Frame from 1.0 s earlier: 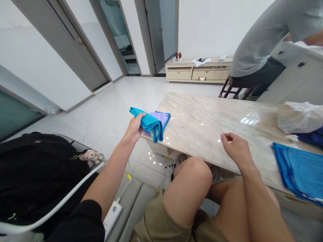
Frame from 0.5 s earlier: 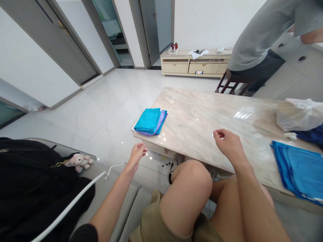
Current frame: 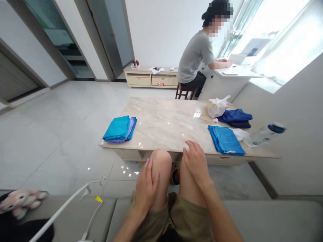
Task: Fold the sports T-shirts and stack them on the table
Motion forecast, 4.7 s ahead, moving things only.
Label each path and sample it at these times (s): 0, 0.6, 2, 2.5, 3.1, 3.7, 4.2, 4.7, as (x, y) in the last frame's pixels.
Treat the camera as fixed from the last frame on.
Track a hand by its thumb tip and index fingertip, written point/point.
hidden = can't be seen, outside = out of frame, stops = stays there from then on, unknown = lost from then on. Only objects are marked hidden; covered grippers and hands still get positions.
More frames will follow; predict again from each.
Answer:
left hand: (156, 174)/(152, 160) (169, 170)/(164, 154) (161, 173)/(161, 157) (161, 172)/(159, 155) (164, 170)/(172, 159) (157, 171)/(164, 161) (155, 171)/(161, 161) (155, 171)/(161, 161)
right hand: (183, 150)/(182, 143) (194, 178)/(209, 161) (177, 190)/(187, 171) (189, 189)/(202, 172) (184, 186)/(200, 165) (189, 183)/(201, 166) stops

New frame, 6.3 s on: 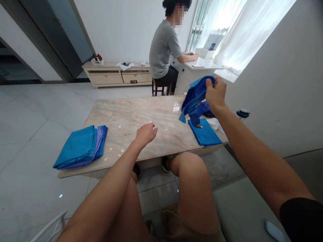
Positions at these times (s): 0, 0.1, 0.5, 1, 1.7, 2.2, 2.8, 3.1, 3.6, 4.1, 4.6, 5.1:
two-tone blue printed T-shirt: (195, 98) (186, 83) (138, 133) (139, 141) (145, 146) (146, 145) (147, 148) (148, 144) (147, 136) (147, 130) (144, 127) (148, 134)
left hand: (156, 128)/(154, 128) (152, 124)/(150, 124) (127, 119)/(132, 126) unknown
right hand: (212, 76)/(207, 80) (212, 60)/(203, 66) (154, 134)/(155, 133) (150, 147)/(152, 148) (158, 124)/(158, 127) (159, 126)/(159, 126) (146, 141)/(145, 131) (143, 129)/(142, 128) (161, 102)/(161, 106) unknown

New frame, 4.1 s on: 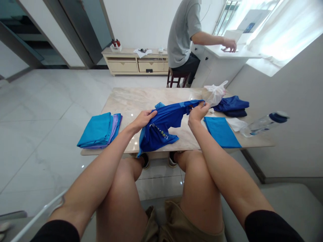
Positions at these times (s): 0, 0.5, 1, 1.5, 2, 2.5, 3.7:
two-tone blue printed T-shirt: (161, 124) (158, 119) (161, 128) (159, 126) (160, 126) (160, 133) (160, 129)
left hand: (160, 112)/(159, 117) (148, 101)/(147, 110) (161, 116)/(154, 121) (166, 99)/(166, 102) (165, 114)/(163, 106) (157, 115)/(154, 115) (146, 104)/(145, 115)

